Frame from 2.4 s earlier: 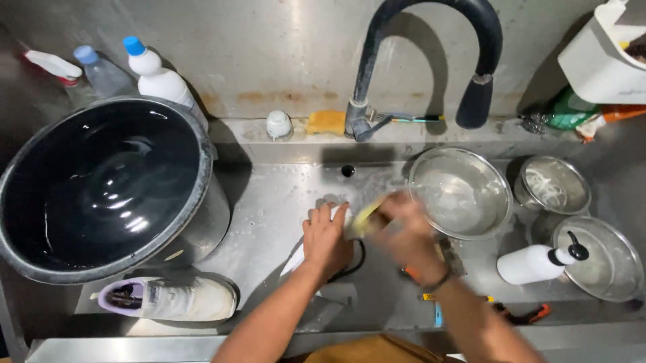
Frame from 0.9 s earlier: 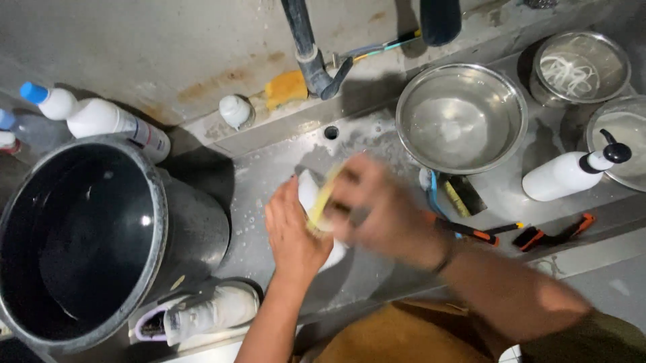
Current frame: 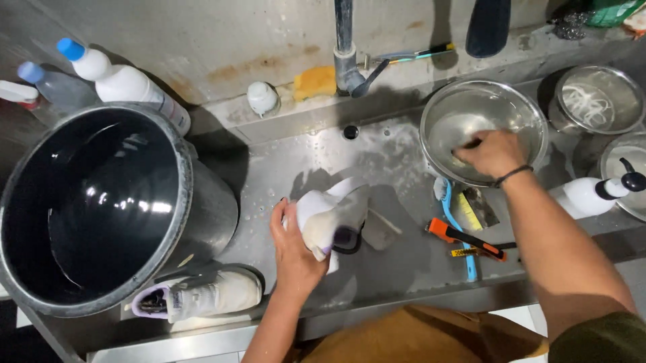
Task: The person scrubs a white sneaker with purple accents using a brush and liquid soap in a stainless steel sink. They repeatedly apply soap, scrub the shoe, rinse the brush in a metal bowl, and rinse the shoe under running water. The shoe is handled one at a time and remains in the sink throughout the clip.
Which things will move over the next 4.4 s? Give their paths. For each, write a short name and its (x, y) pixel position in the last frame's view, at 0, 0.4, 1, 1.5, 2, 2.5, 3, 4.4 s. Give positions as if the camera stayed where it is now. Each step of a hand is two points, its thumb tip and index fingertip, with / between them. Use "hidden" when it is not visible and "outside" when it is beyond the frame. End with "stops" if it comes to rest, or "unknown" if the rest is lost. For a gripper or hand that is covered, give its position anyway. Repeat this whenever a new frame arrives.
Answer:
white sneaker with purple lining: (333, 217) (337, 219) (327, 216) (328, 225) (320, 224) (314, 225) (323, 232) (320, 242)
wooden scrub brush with yellow bristles: (467, 148) (374, 196) (359, 195) (447, 125) (347, 201) (339, 207) (362, 202) (358, 206)
left hand: (325, 235)/(289, 204) (324, 251)/(304, 200) (319, 247)/(286, 195) (312, 260)/(294, 210) (312, 267)/(295, 209) (315, 266)/(297, 211) (309, 268)/(293, 214) (306, 284)/(306, 235)
right hand: (452, 151)/(471, 136) (358, 205)/(364, 189) (346, 208)/(350, 191) (425, 142)/(449, 122) (345, 216)/(346, 203) (343, 222)/(344, 196) (348, 213)/(352, 206) (352, 218)/(350, 206)

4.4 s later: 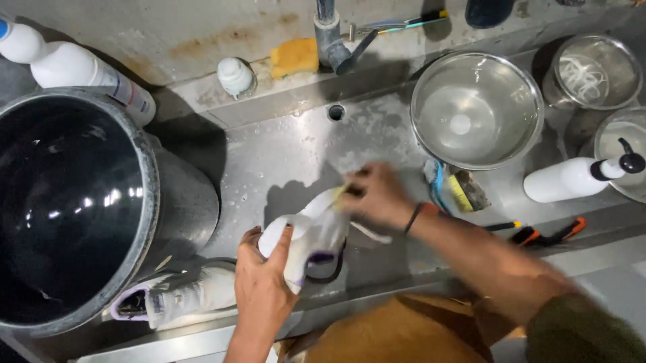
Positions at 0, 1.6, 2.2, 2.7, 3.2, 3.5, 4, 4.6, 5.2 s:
white sneaker with purple lining: (308, 234) (307, 234) (336, 198) (334, 186) (322, 193) (322, 193) (318, 227) (316, 222) (326, 224)
wooden scrub brush with yellow bristles: (347, 194) (469, 115) (343, 225) (336, 236) (421, 120) (433, 116) (318, 210) (324, 197) (362, 166)
left hand: (295, 277)/(293, 229) (284, 292)/(271, 250) (310, 242)/(324, 211) (329, 253)/(322, 205) (317, 252)/(304, 201) (326, 238)/(306, 184) (308, 259)/(299, 204) (310, 265)/(292, 212) (318, 269)/(306, 210)
right hand: (341, 207)/(339, 194) (448, 119)/(469, 101) (351, 244)/(346, 220) (322, 237)/(315, 210) (408, 154)/(421, 126) (410, 143)/(428, 123) (315, 218)/(314, 194) (322, 211)/(322, 185) (357, 185)/(367, 160)

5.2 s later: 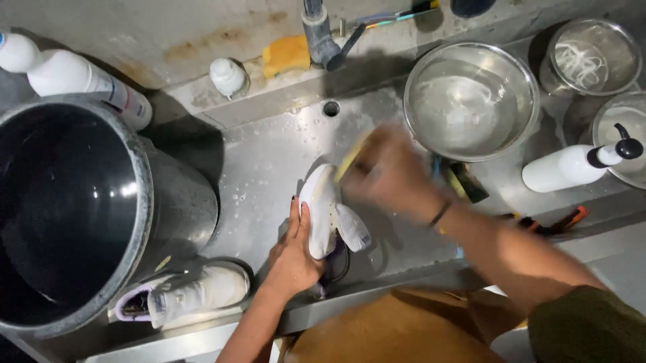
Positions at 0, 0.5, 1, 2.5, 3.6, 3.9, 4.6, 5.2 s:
white sneaker with purple lining: (323, 217) (317, 212) (321, 210) (310, 209) (325, 179) (336, 175) (344, 156) (342, 151)
wooden scrub brush with yellow bristles: (355, 158) (336, 159) (445, 112) (319, 177) (375, 216) stops
left hand: (316, 261)/(303, 204) (321, 262)/(298, 207) (326, 259)/(294, 206) (297, 245)/(297, 198) (312, 195)/(307, 172) (329, 179)/(337, 148) (344, 155)/(339, 143) (373, 143)/(365, 101)
right hand: (351, 177)/(360, 152) (329, 178)/(334, 167) (429, 112)/(451, 97) (327, 194)/(321, 170) (437, 101)/(439, 99) (421, 116)/(399, 107) (342, 62)/(348, 57) (409, 97)/(400, 99)

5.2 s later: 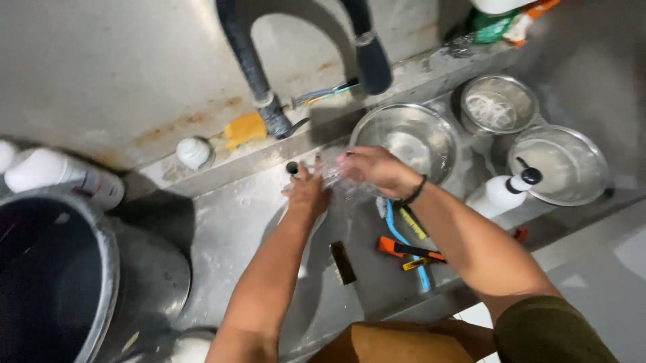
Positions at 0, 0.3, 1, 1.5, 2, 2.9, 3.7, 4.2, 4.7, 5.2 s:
white sneaker with purple lining: (303, 207) (311, 198) (311, 207) (308, 223) (282, 202) (300, 224) (289, 230) (278, 245) stops
wooden scrub brush with yellow bristles: (342, 262) (342, 262) (342, 262) (342, 262) (342, 262) (342, 262) (347, 217) (293, 222) (299, 186) (276, 229)
left hand: (330, 195)/(317, 161) (330, 186)/(321, 174) (327, 186)/(326, 175) (329, 201)/(308, 174) (285, 189)/(230, 172) (300, 231)/(281, 216) (273, 244)/(265, 228) (257, 252)/(256, 234) stops
right hand: (350, 155)/(344, 156) (387, 147)/(387, 150) (361, 140)/(360, 145) (358, 149)/(353, 150) (318, 150)/(311, 160) (377, 156)/(375, 155) (348, 238)/(342, 213) (292, 239)/(289, 221) (289, 210)/(296, 202) (286, 246)/(276, 231)

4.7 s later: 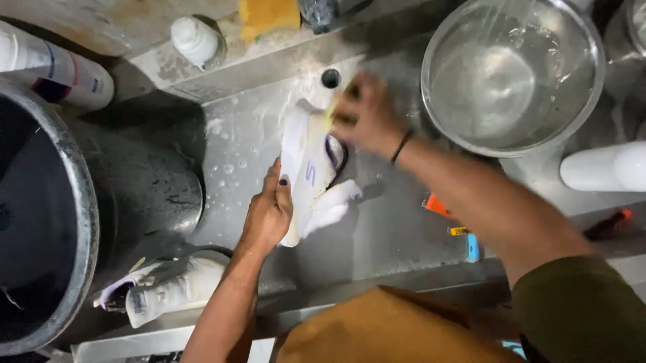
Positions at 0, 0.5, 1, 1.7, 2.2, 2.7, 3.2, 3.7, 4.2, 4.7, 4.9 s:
white sneaker with purple lining: (308, 173) (302, 175) (311, 181) (313, 171) (315, 165) (302, 181) (282, 183) (267, 198) (299, 193) (299, 218) (297, 210)
wooden scrub brush with yellow bristles: (341, 109) (304, 164) (388, 79) (345, 123) (470, 86) (351, 139) (385, 194) (391, 215) stops
white pump soap bottle: (606, 167) (606, 167) (606, 167) (606, 167) (606, 167) (606, 167) (606, 167) (611, 164) (633, 166) (439, 212) (373, 218)
left hand: (278, 187)/(274, 164) (278, 187)/(277, 162) (287, 189)/(285, 169) (289, 175)/(286, 141) (336, 158)/(305, 110) (295, 184)/(286, 149) (282, 184)/(229, 163) (255, 186)/(230, 152) (251, 186)/(243, 155) (260, 177)/(257, 168) (263, 169)/(257, 158)
right hand: (323, 139)/(333, 129) (314, 185)/(303, 165) (385, 102)/(389, 70) (340, 149)/(343, 121) (454, 97)/(480, 64) (335, 154)/(342, 130) (386, 203)/(377, 171) (628, 181)/outside outside (444, 232)/(456, 193) (346, 240)/(337, 209)

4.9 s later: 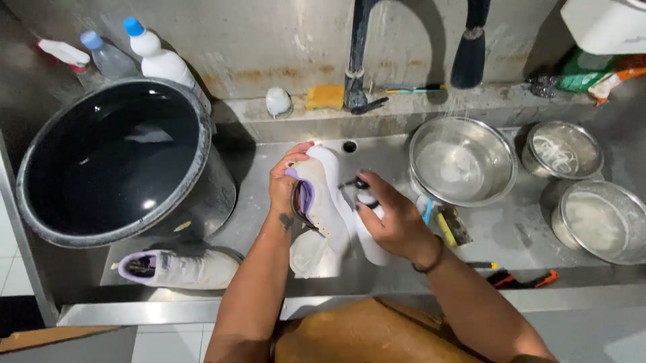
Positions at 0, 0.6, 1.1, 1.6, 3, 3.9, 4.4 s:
white sneaker with purple lining: (321, 205) (323, 204) (313, 200) (304, 201) (336, 184) (310, 202) (321, 211)
white pump soap bottle: (371, 227) (377, 229) (400, 230) (398, 245) (388, 243) (549, 235) (545, 237)
left hand: (306, 171)/(307, 161) (306, 177)/(312, 166) (289, 182)/(282, 172) (336, 213)/(337, 203) (314, 189)/(320, 187) (293, 205)/(302, 197) (287, 200)/(302, 205)
right hand: (361, 204)/(363, 173) (359, 202)/(353, 187) (375, 214)/(365, 195) (375, 222)/(368, 201) (373, 212)/(372, 191) (566, 225)/(606, 210) (475, 250)/(445, 229)

